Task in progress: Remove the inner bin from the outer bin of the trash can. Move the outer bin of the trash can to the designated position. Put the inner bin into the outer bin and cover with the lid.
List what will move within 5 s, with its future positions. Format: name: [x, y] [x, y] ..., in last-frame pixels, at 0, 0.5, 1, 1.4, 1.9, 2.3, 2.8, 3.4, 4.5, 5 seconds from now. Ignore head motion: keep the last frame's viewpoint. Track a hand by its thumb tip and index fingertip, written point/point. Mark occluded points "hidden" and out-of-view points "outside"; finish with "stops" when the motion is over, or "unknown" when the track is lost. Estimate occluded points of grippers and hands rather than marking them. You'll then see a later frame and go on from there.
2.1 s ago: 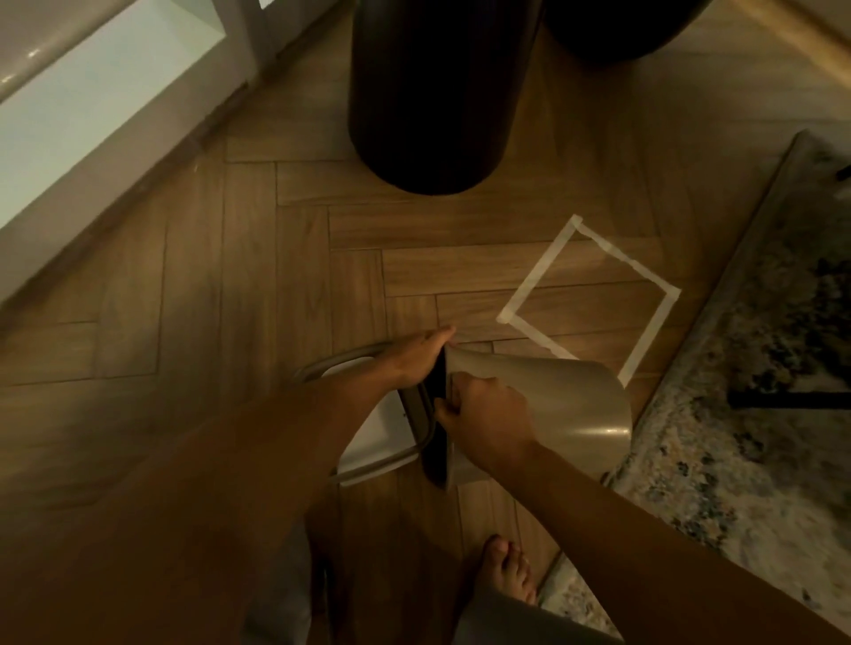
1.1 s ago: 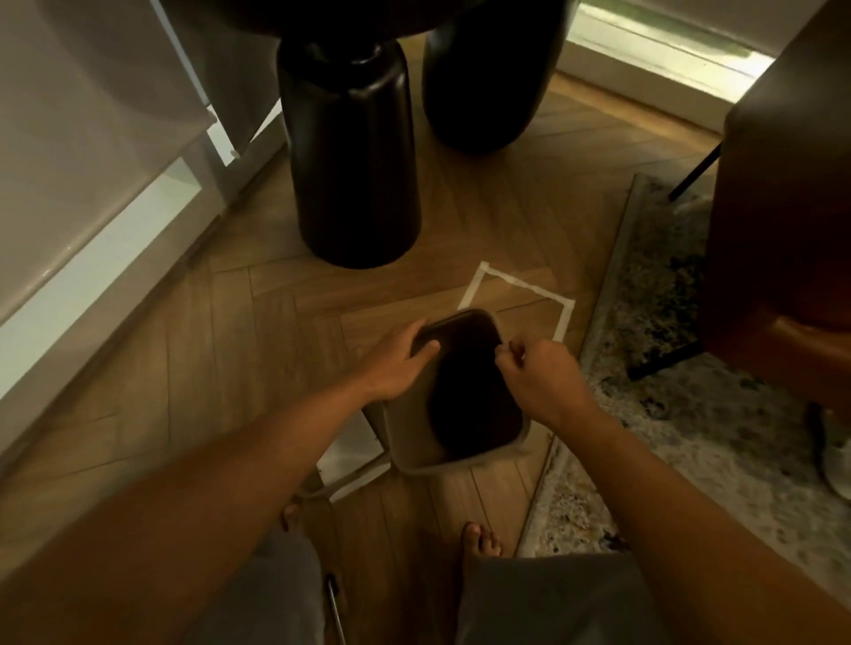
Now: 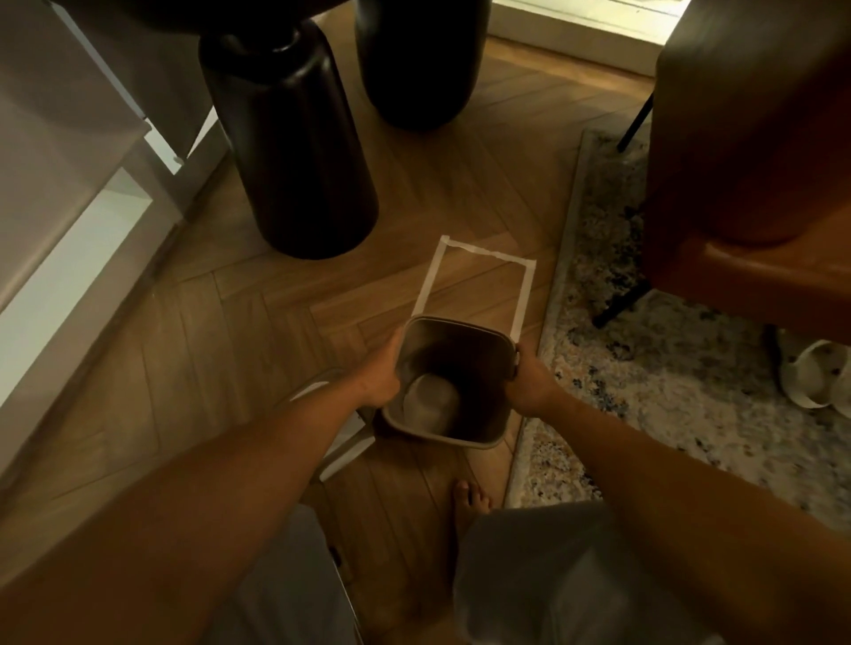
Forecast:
beige lid with white swing flap: [343, 434] [343, 434] [343, 434] [343, 434] [343, 434] [322, 422] [307, 412] [307, 319] [441, 239] [449, 275]
left hand: [404, 382]/[409, 323] [411, 379]/[416, 322] [387, 353]/[383, 315] [303, 377]/[294, 345] [260, 413]/[262, 422] [281, 431]/[269, 417] [265, 409]/[261, 409] [211, 295]/[236, 313] [408, 261]/[356, 224] [417, 325]/[395, 277]
right hand: [502, 379]/[510, 351] [509, 389]/[518, 356] [472, 331]/[482, 295] [381, 317]/[381, 286] [329, 373]/[334, 352] [332, 410]/[340, 379] [319, 391]/[334, 379] [341, 274]/[340, 273] [505, 292]/[517, 248] [506, 343]/[501, 295]

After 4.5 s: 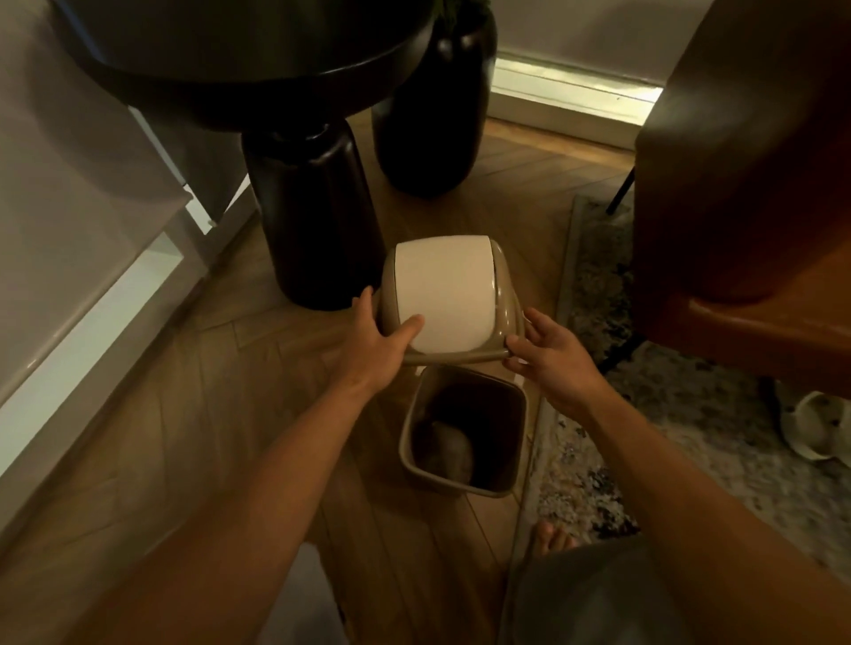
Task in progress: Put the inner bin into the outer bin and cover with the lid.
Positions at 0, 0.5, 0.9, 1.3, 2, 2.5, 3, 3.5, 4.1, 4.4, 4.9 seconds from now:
beige plastic trash bin: [463, 432] [463, 432] [463, 432] [463, 432] [463, 432] [463, 432] [463, 432] [463, 432] [464, 488] [457, 484] [464, 476]
beige lid with white swing flap: [448, 297] [455, 328] [455, 359] [464, 375] [467, 406] [467, 417] [465, 421] [467, 418] stops
left hand: [420, 317]/[373, 283] [426, 374]/[405, 329] [432, 396]/[408, 347] [438, 412]/[417, 362] [432, 446]/[420, 389] [422, 456]/[417, 409] [423, 459]/[412, 410] [454, 400]/[443, 357] [450, 410]/[427, 377] [454, 406]/[425, 382] [459, 405]/[428, 381]
right hand: [506, 344]/[516, 305] [508, 391]/[503, 347] [502, 411]/[503, 370] [514, 424]/[514, 397] [508, 456]/[513, 449] [494, 464]/[512, 457] [493, 468]/[507, 457] [493, 407]/[512, 375] [491, 429]/[526, 390] [478, 435]/[531, 399] [510, 408]/[527, 394]

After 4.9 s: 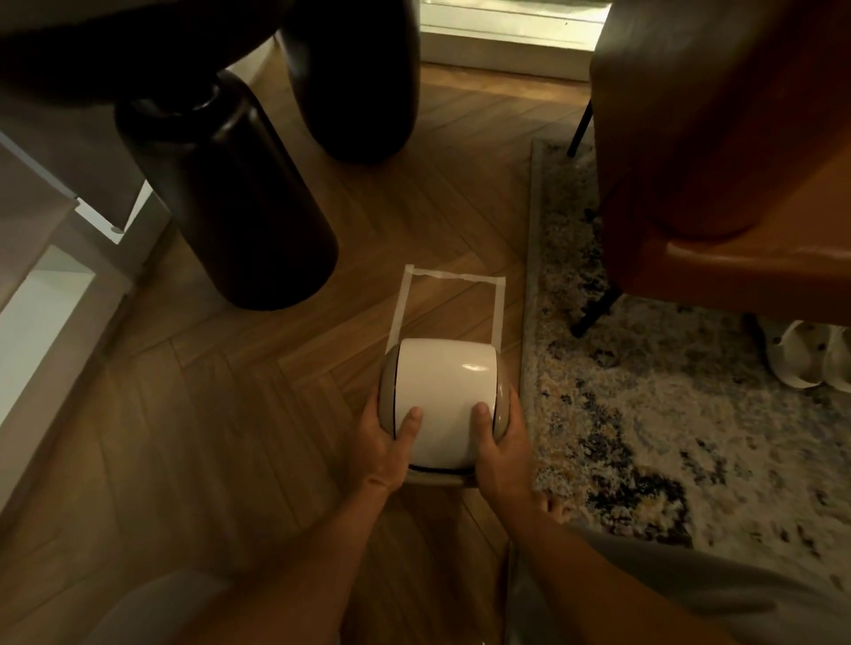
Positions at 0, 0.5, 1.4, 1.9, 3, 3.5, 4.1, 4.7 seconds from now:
beige plastic trash bin: [440, 481] [440, 394] [441, 271] [440, 272] [449, 297] stops
beige lid with white swing flap: [445, 404] [441, 343] [447, 222] [451, 219] [459, 242] stops
left hand: [421, 406]/[387, 380] [415, 342]/[384, 326] [431, 229]/[403, 212] [439, 264]/[409, 211] [426, 286]/[408, 249] [429, 287]/[410, 250] [423, 292]/[406, 251] [420, 292]/[402, 251]
right hand: [479, 401]/[498, 379] [475, 340]/[495, 323] [463, 230]/[492, 210] [458, 242]/[489, 209] [473, 294]/[511, 228] [476, 297]/[509, 228] [483, 294]/[502, 254] [483, 295]/[500, 256]

